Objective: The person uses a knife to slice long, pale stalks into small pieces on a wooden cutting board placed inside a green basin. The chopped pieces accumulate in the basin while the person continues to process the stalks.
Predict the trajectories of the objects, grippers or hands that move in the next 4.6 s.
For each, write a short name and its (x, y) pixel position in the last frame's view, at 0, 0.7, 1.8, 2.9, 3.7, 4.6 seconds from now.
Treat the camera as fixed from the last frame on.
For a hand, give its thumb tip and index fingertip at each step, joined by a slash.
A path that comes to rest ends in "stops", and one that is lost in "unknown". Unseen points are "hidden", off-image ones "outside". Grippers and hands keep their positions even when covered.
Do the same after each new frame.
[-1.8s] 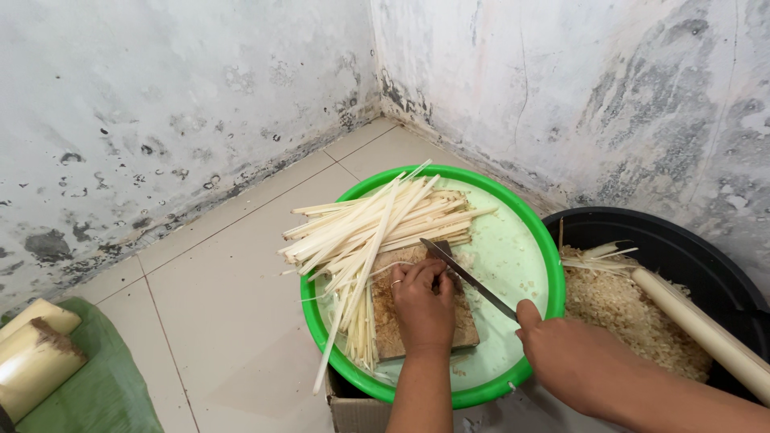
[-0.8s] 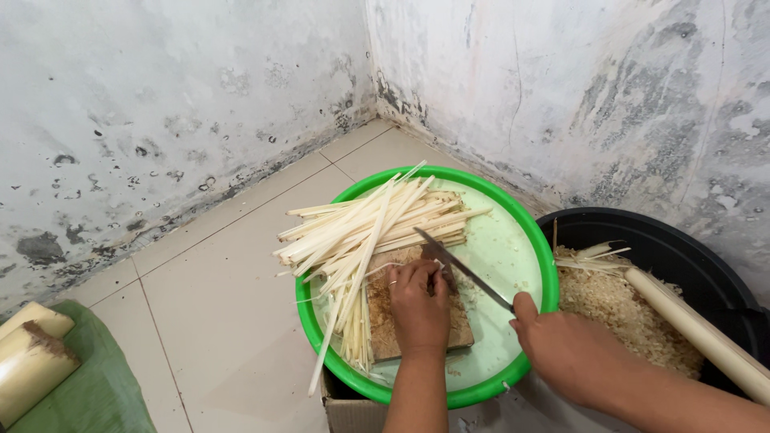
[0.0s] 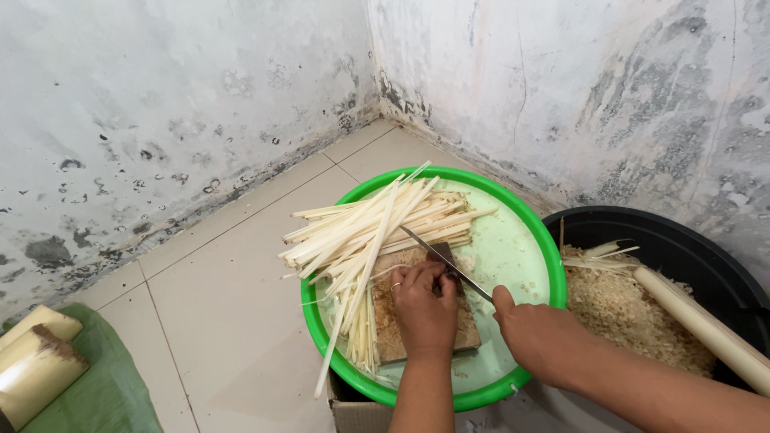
steel kitchen knife: (466, 278) (488, 294) (489, 292) (489, 282) (465, 279) (493, 299)
right hand: (501, 320)/(513, 311) (529, 340)/(540, 330) (524, 332)/(538, 322) (523, 325)/(538, 319) (499, 318)/(512, 312) (533, 343)/(546, 333)

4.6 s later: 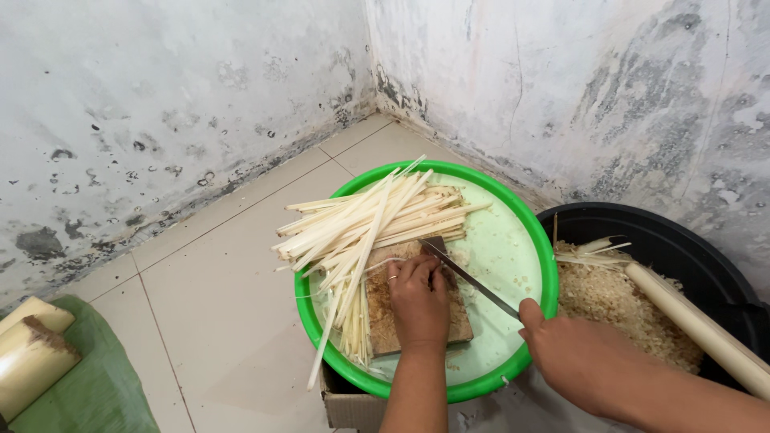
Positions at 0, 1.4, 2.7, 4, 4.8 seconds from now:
steel kitchen knife: (487, 293) (484, 290) (485, 292) (484, 291) (478, 280)
right hand: (527, 337)/(540, 327) (520, 330)/(536, 323) (522, 334)/(538, 327) (524, 334)/(534, 320) (508, 318)/(524, 314)

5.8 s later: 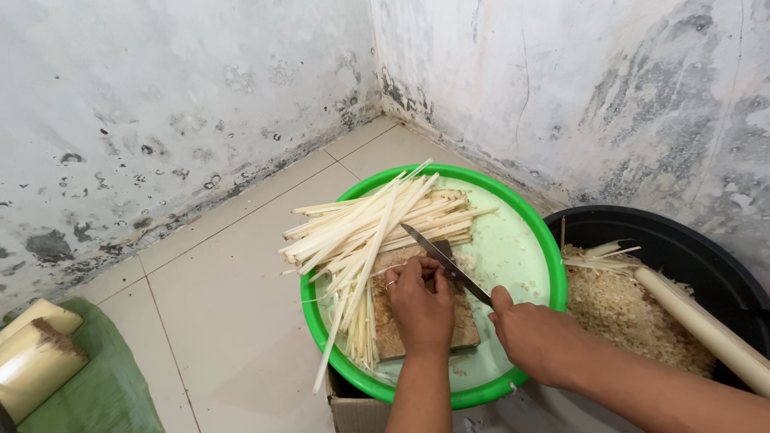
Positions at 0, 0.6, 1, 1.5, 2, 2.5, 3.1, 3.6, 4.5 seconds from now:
steel kitchen knife: (464, 279) (489, 291) (483, 294) (469, 281) (488, 295) (473, 289) (489, 289) (483, 301) (493, 302)
right hand: (494, 316)/(508, 313) (523, 330)/(540, 325) (521, 337)/(534, 331) (500, 320)/(515, 316) (523, 334)/(538, 330) (501, 325)/(515, 321) (519, 330)/(535, 326) (519, 347)/(533, 342) (525, 344)/(541, 340)

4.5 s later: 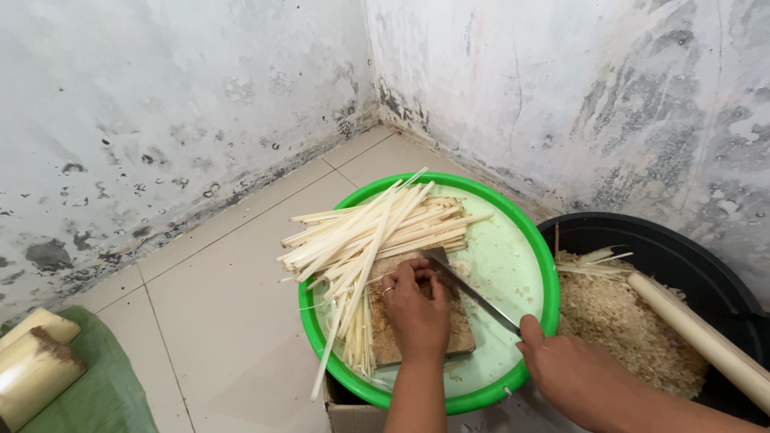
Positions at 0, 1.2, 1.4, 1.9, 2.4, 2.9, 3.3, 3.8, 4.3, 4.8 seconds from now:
steel kitchen knife: (487, 308) (525, 305) (514, 314) (526, 281) (537, 301) (523, 274) (518, 276) (523, 302) (571, 296) (507, 276)
green plastic basin: (430, 292) (430, 292) (430, 292) (428, 291) (434, 305) (424, 311) stops
left hand: (435, 283)/(426, 268) (422, 284)/(419, 261) (426, 284)/(421, 264) (439, 281)/(428, 263) (432, 276)/(421, 262) (471, 291)/(455, 234) (528, 310)/(503, 261) (537, 301)/(519, 246) (423, 250)/(412, 212) (347, 250)/(342, 223)
right hand: (519, 349)/(535, 345) (549, 344)/(565, 348) (543, 354)/(555, 357) (520, 326)/(553, 316) (528, 354)/(548, 336) (562, 320)/(571, 300) (561, 327)/(566, 300) (570, 344)/(565, 318) (598, 322)/(592, 328) (527, 286)/(515, 299)

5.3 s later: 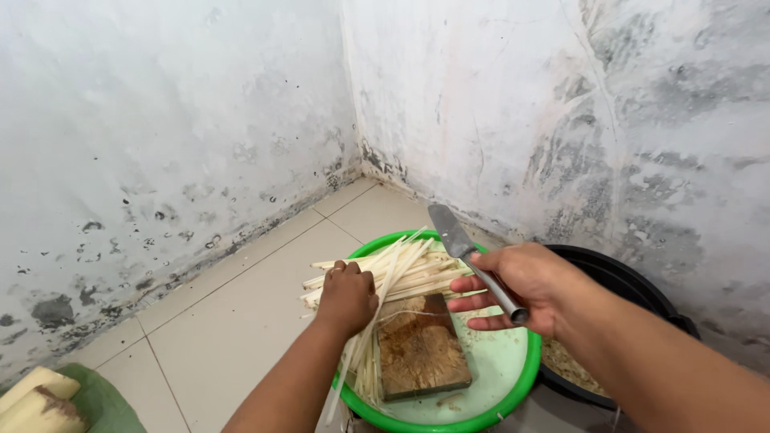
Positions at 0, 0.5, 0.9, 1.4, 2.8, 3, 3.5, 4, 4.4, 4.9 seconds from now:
steel kitchen knife: (467, 251) (475, 242) (481, 249) (486, 251) (479, 254) (478, 255) (479, 256) (488, 254) (449, 279) (412, 333)
small bunch of pale stalks: hidden hidden hidden hidden hidden (361, 264) (357, 254) (368, 254) (353, 205) (314, 186)
left hand: (373, 296)/(367, 291) (375, 298)/(362, 297) (375, 270)/(367, 264) (377, 289)/(377, 283) (364, 281)/(359, 275) (365, 275)/(364, 267) (358, 262)/(354, 257) (376, 260)/(374, 260) (360, 217)/(361, 212) (324, 192)/(325, 185)
right hand: (475, 255)/(463, 266) (485, 243)/(478, 257) (493, 249)/(482, 266) (497, 251)/(490, 265) (488, 255)/(484, 269) (487, 254)/(482, 269) (484, 258)/(483, 271) (488, 267)/(496, 264) (459, 306)/(462, 289) (432, 360)/(425, 336)

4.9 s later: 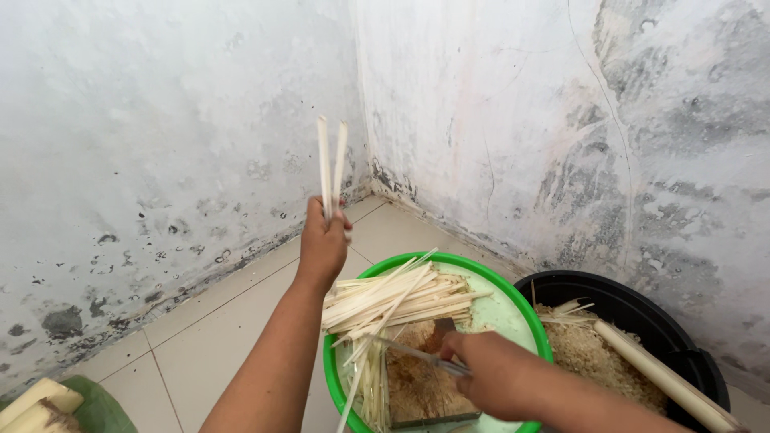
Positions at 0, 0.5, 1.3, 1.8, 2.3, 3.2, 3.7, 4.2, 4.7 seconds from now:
steel kitchen knife: (427, 357) (496, 241) (501, 274) (492, 336) (496, 357) (484, 364) (477, 367) stops
small bunch of pale stalks: (331, 204) (365, 243) (366, 267) (394, 342) (391, 359) (397, 368) (393, 369) stops
left hand: (340, 211)/(341, 204) (371, 247)/(362, 246) (393, 252)/(385, 257) (411, 349)/(414, 325) (414, 363)/(421, 331) (446, 349)/(448, 341) (447, 350)/(450, 337) (449, 348)/(450, 342) (450, 351)/(450, 345)
right hand: (448, 386)/(440, 361) (507, 273)/(510, 257) (512, 298)/(515, 286) (503, 362)/(503, 357) (506, 385)/(514, 372) (494, 398)/(499, 383) (483, 401)/(488, 382) (483, 401)/(492, 393) (493, 405)/(499, 396)

